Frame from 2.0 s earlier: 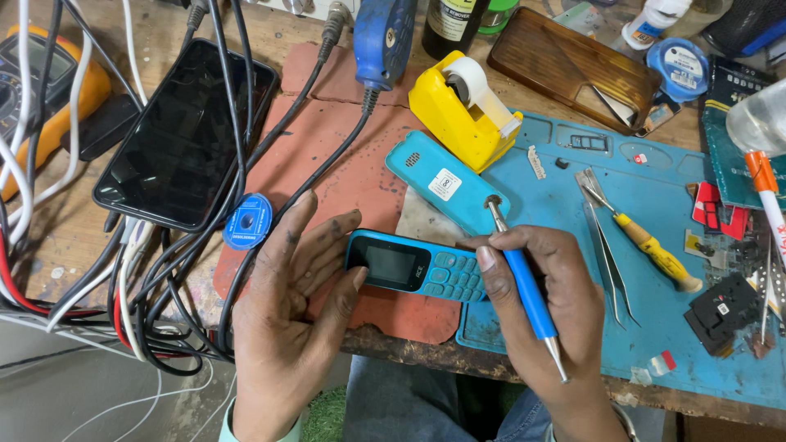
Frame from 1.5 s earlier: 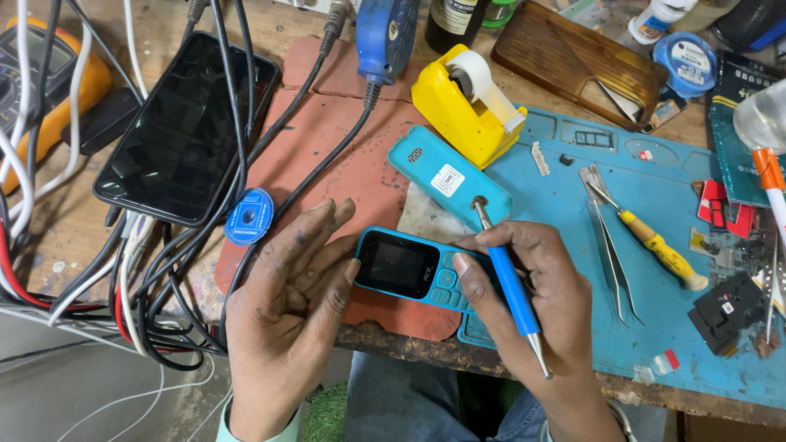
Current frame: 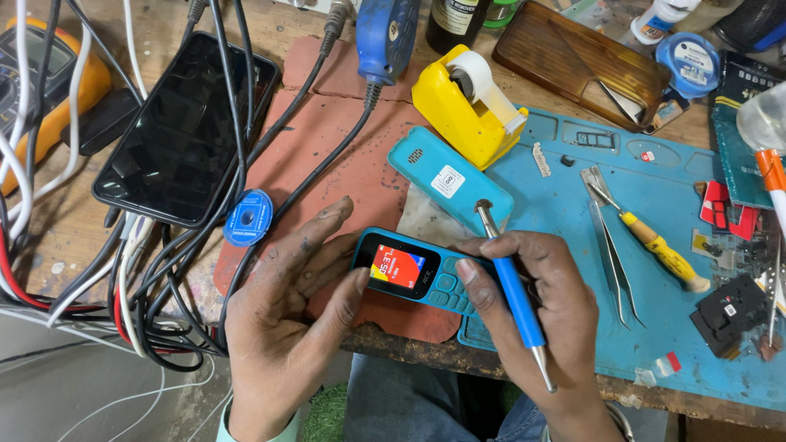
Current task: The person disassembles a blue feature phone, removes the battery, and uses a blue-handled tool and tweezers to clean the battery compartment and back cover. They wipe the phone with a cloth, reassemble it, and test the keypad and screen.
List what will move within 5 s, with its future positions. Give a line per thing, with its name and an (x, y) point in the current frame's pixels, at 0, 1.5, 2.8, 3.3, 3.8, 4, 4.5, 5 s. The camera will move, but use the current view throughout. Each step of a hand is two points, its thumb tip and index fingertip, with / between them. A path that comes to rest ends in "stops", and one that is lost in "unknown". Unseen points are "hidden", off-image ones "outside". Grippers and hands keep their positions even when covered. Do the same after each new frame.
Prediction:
left hand: (360, 284)/(332, 215) (387, 294)/(363, 218) (387, 296)/(363, 218) (396, 305)/(373, 228) (394, 300)/(367, 222) stops
right hand: (467, 273)/(493, 248) (461, 298)/(485, 254) (458, 300)/(486, 254) (456, 291)/(490, 254) (466, 297)/(491, 253) stops

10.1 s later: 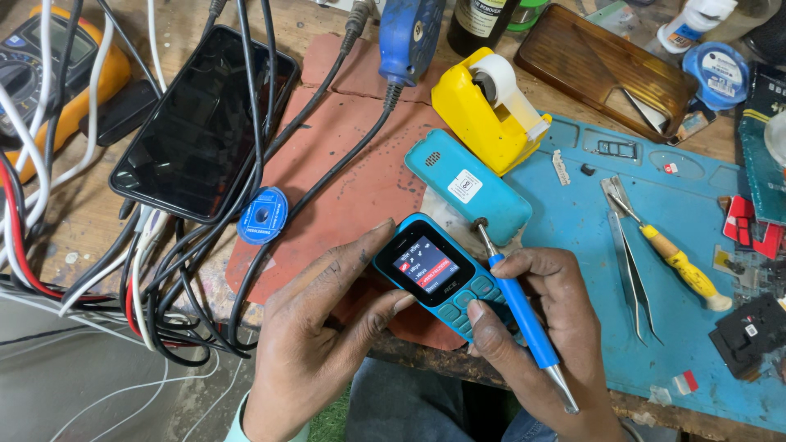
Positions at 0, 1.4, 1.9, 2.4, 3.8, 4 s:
blue feature phone: (448, 282) (447, 264) (413, 284) stops
blue-handled double-ended brush: (526, 314) (533, 337) (601, 336) (594, 338) (594, 318) (584, 339)
left hand: (405, 306)/(383, 226) (411, 302)/(373, 219) (451, 336)/(421, 232) (447, 336)/(427, 250) (435, 328)/(425, 248) (441, 329)/(425, 247)
right hand: (472, 309)/(501, 267) (484, 301)/(518, 280) (601, 317)/(578, 261) (517, 320)/(514, 303) (524, 308)/(527, 289) (507, 337)/(510, 320)

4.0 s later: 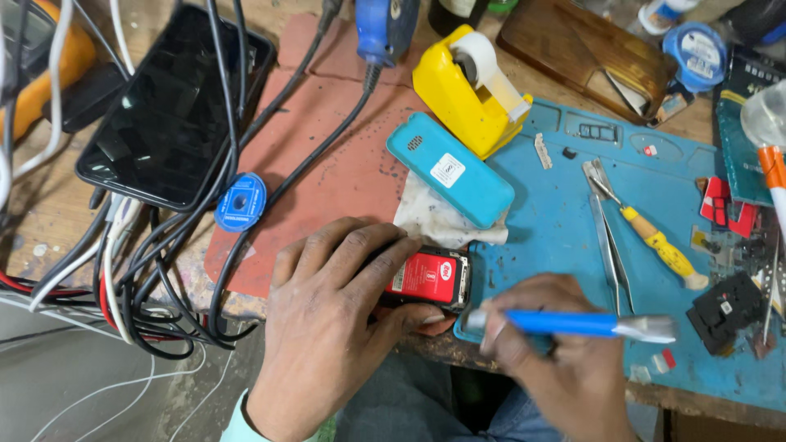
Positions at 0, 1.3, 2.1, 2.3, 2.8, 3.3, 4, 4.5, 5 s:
blue feature phone: (395, 273) (398, 270) (401, 278) (405, 276) (408, 274) stops
blue-handled double-ended brush: (569, 324) (470, 386) (524, 360) (431, 416) (548, 171) stops
curved metal tweezers: (613, 252) (613, 252) (613, 252) (613, 252) (613, 252) (657, 334) (572, 345) (552, 351) (425, 386)
left hand: (428, 317)/(410, 236) (386, 318)/(377, 230) (387, 338)/(366, 260) (382, 338)/(359, 264) (380, 321)/(364, 238) (382, 321)/(368, 235) (382, 325)/(370, 237) (384, 329)/(365, 237) (371, 333)/(344, 234)
right hand: (493, 325)/(496, 307) (446, 355)/(463, 323) (472, 333)/(508, 302) (426, 365)/(442, 359) (600, 289)/(631, 244) (624, 326)/(641, 297) (536, 331)/(554, 320) (508, 343)/(525, 323) (401, 366)/(419, 355)

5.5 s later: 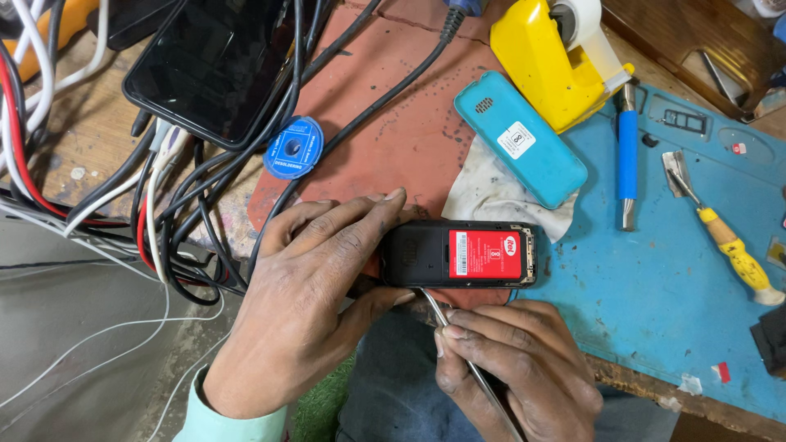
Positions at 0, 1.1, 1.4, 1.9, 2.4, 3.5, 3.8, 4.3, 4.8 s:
curved metal tweezers: (473, 366) (587, 371) (521, 373) (562, 375) (573, 368) (597, 385) (605, 375) (594, 373) (585, 380)
left hand: (403, 303)/(398, 194) (399, 302)/(398, 197) (398, 302)/(396, 196) (393, 304)/(396, 200) (387, 305)/(397, 205) (474, 298)/(443, 222) stops
right hand: (439, 345)/(459, 333) (521, 345)/(547, 328) (508, 348)/(529, 342) (521, 344)/(551, 330) (539, 324)/(565, 320) (552, 348)/(575, 332) (554, 343)/(574, 324) (544, 323)/(570, 299) (533, 330)/(564, 316)

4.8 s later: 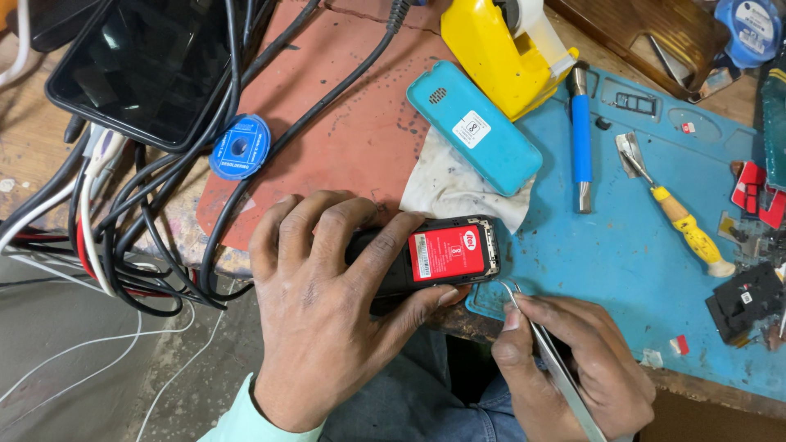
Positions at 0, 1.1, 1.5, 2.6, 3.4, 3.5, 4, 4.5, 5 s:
blue feature phone: (421, 255) (416, 259) (416, 253) (412, 252) (408, 252) (408, 252) (406, 250) (407, 249) (411, 244)
curved metal tweezers: (554, 365) (571, 364) (559, 350) (550, 354) (546, 365) (547, 371) (546, 368) (551, 372) (541, 363)
left hand: (448, 294)/(412, 216) (430, 302)/(428, 219) (481, 316)/(400, 190) (446, 333)/(410, 188) (457, 314)/(376, 183) (459, 313)/(376, 181) (458, 312)/(375, 183) (452, 315)/(370, 181) (445, 329)/(389, 169)
right hand: (506, 319)/(535, 303) (504, 316)/(527, 292) (507, 304)/(526, 279) (494, 318)/(512, 286) (485, 325)/(511, 296) (485, 322)/(511, 292) (481, 328)/(511, 298) (483, 325)/(509, 298) (510, 344)/(529, 303)

